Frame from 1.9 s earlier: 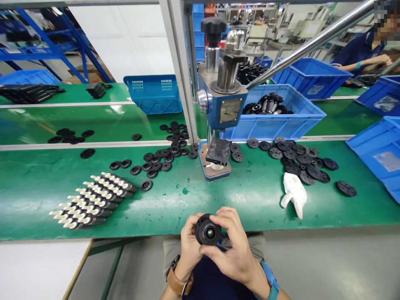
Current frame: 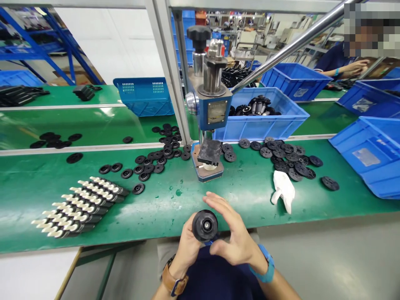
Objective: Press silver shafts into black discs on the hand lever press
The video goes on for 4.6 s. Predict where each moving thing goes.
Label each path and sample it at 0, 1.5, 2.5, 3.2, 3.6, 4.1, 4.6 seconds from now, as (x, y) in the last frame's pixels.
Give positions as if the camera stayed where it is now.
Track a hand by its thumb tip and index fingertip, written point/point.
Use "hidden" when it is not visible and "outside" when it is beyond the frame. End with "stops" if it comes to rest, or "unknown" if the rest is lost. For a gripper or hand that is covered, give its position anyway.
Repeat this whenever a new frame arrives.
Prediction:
black disc and shaft assembly: (205, 226) (207, 148) (208, 148) (208, 147) (209, 148) (210, 148) (199, 175)
press lever with red knob: (294, 45) (294, 45) (290, 110) (284, 127) (271, 146) (265, 150) (281, 72)
left hand: (213, 229)/(209, 221) (211, 143)/(210, 144) (212, 144)/(212, 142) (212, 144)/(213, 142) (212, 142)/(213, 139) (212, 142)/(213, 140) (189, 165)/(200, 162)
right hand: (213, 254)/(205, 202) (367, 93)/outside unknown

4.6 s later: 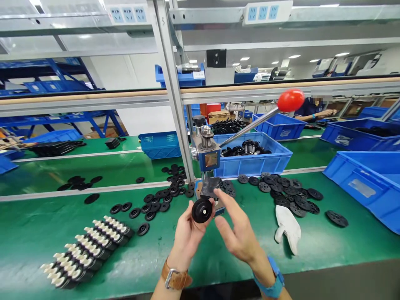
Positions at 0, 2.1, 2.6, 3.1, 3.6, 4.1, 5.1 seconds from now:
silver shaft with white tip: hidden (115, 271) (110, 275) (111, 273) (113, 274) (160, 259) (213, 256)
left hand: (194, 200)/(203, 198) (120, 260)/(120, 260) (113, 266)/(115, 268) (114, 266)/(117, 267) (103, 280)/(105, 283) (151, 251)/(156, 255) (220, 262)/(215, 254)
right hand: (221, 217)/(219, 191) (225, 251)/(223, 253) (184, 270)/(181, 273) (119, 257)/(114, 258) (122, 254)/(118, 256) (158, 269)/(152, 251) (219, 257)/(216, 248)

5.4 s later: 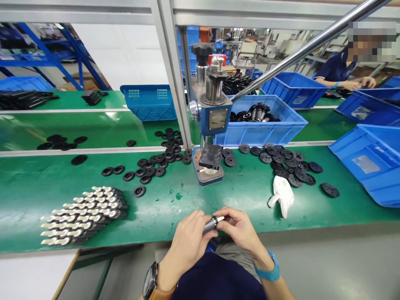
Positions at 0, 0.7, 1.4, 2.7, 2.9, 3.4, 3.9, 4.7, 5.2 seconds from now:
silver shaft with white tip: (211, 224) (207, 224) (201, 212) (203, 229) (203, 231) (201, 236) stops
large black perforated disc: (229, 161) (229, 161) (233, 161) (219, 219) (220, 223) (216, 225) stops
left hand: (215, 229)/(213, 223) (212, 227)/(211, 223) (203, 209)/(202, 209) (210, 228)/(208, 231) (211, 232)/(208, 231) (207, 239)/(205, 239) stops
right hand: (216, 224)/(213, 217) (212, 225)/(209, 221) (230, 161)/(233, 158) (224, 230)/(211, 208) (226, 237)/(212, 209) (222, 234)/(209, 213) (220, 245)/(209, 214) (223, 242)/(211, 216) (223, 245)/(212, 215)

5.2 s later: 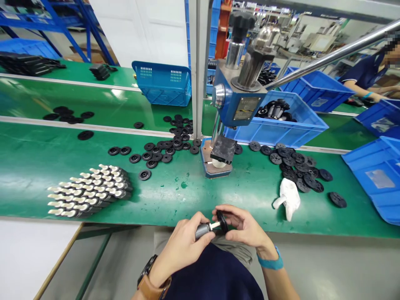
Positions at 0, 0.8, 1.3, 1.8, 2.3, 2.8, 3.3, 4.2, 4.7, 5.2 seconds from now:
silver shaft with white tip: (205, 229) (202, 229) (205, 228) (186, 219) (167, 220) (148, 221) (143, 222) (210, 215) (210, 218) (210, 220)
large black perforated disc: (222, 222) (220, 222) (214, 225) (190, 215) (171, 216) (154, 213) (146, 219) (213, 213) (213, 216) (212, 217)
small black ringed disc: (145, 175) (145, 175) (145, 175) (145, 175) (145, 175) (145, 175) (153, 182) (219, 215) (219, 219) (218, 220)
left hand: (208, 232)/(206, 230) (207, 233)/(204, 230) (209, 234)/(209, 223) (185, 223)/(187, 224) (167, 226)/(164, 229) (152, 220)/(157, 216) (145, 226)/(156, 217) (218, 216)/(217, 212) stops
right hand: (229, 240)/(218, 208) (224, 243)/(215, 209) (218, 248)/(208, 212) (186, 237)/(180, 204) (172, 240)/(162, 205) (149, 211)/(142, 196) (152, 187)/(146, 177) (211, 225)/(217, 205) (209, 226)/(217, 208) (209, 227)/(218, 209)

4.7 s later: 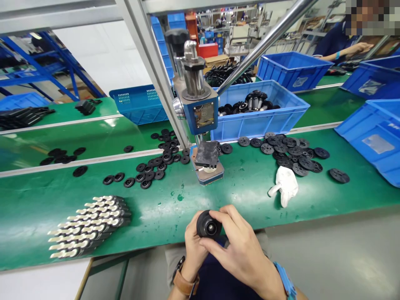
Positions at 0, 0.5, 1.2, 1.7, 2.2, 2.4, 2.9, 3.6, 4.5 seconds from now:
press lever with red knob: (266, 43) (266, 43) (266, 43) (266, 43) (266, 43) (266, 43) (266, 43) (266, 43) (308, 6)
silver shaft with white tip: (208, 227) (207, 229) (207, 229) (217, 231) (219, 233) (217, 231) (211, 234) (214, 230) (204, 147)
large black perforated disc: (208, 225) (206, 226) (206, 226) (223, 228) (224, 231) (223, 229) (211, 233) (214, 229) (207, 157)
small black ringed disc: (212, 227) (211, 229) (211, 228) (230, 227) (228, 230) (229, 228) (215, 234) (219, 229) (209, 163)
left hand: (213, 224)/(215, 221) (212, 226)/(214, 221) (212, 228)/(212, 220) (219, 235)/(219, 230) (219, 238)/(220, 238) (219, 235)/(220, 231) (220, 235)/(215, 236) (216, 230)/(211, 221) (209, 143)/(211, 141)
right hand: (204, 237)/(207, 217) (203, 239)/(208, 218) (202, 241)/(208, 216) (234, 205)/(207, 207) (227, 209)/(203, 216) (228, 207)/(205, 206) (205, 265)/(201, 216) (212, 255)/(207, 214) unknown

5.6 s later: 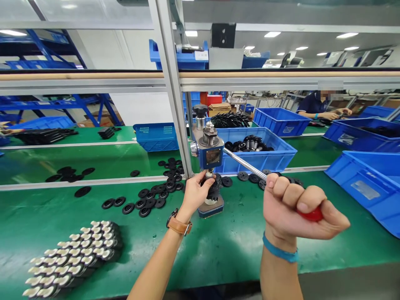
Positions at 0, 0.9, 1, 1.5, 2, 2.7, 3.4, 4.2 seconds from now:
press lever with red knob: (267, 178) (279, 141) (277, 111) stops
silver shaft with white tip: (210, 181) (200, 199) (201, 215) (208, 233) (258, 148) hidden hidden hidden
large black perforated disc: (212, 189) (206, 205) (202, 214) (209, 233) (261, 148) hidden hidden hidden
small black ringed disc: (212, 195) (208, 207) (203, 216) (210, 234) (263, 149) hidden hidden hidden
silver shaft with white tip: hidden hidden hidden hidden hidden (104, 261) (193, 258) (205, 264)
left hand: (213, 179)/(215, 176) (195, 189)/(201, 190) (194, 201)/(203, 202) (203, 224)/(208, 222) (194, 237)/(201, 237) (114, 253)/(116, 253) (191, 250)/(190, 249) (211, 272)/(209, 262)
right hand: (327, 200)/(308, 211) (294, 198)/(285, 166) (236, 213)/(236, 186) (209, 247)/(212, 216) (275, 139)/(265, 148) (243, 228)/(242, 228) (193, 270)/(191, 242) (212, 261)/(207, 252)

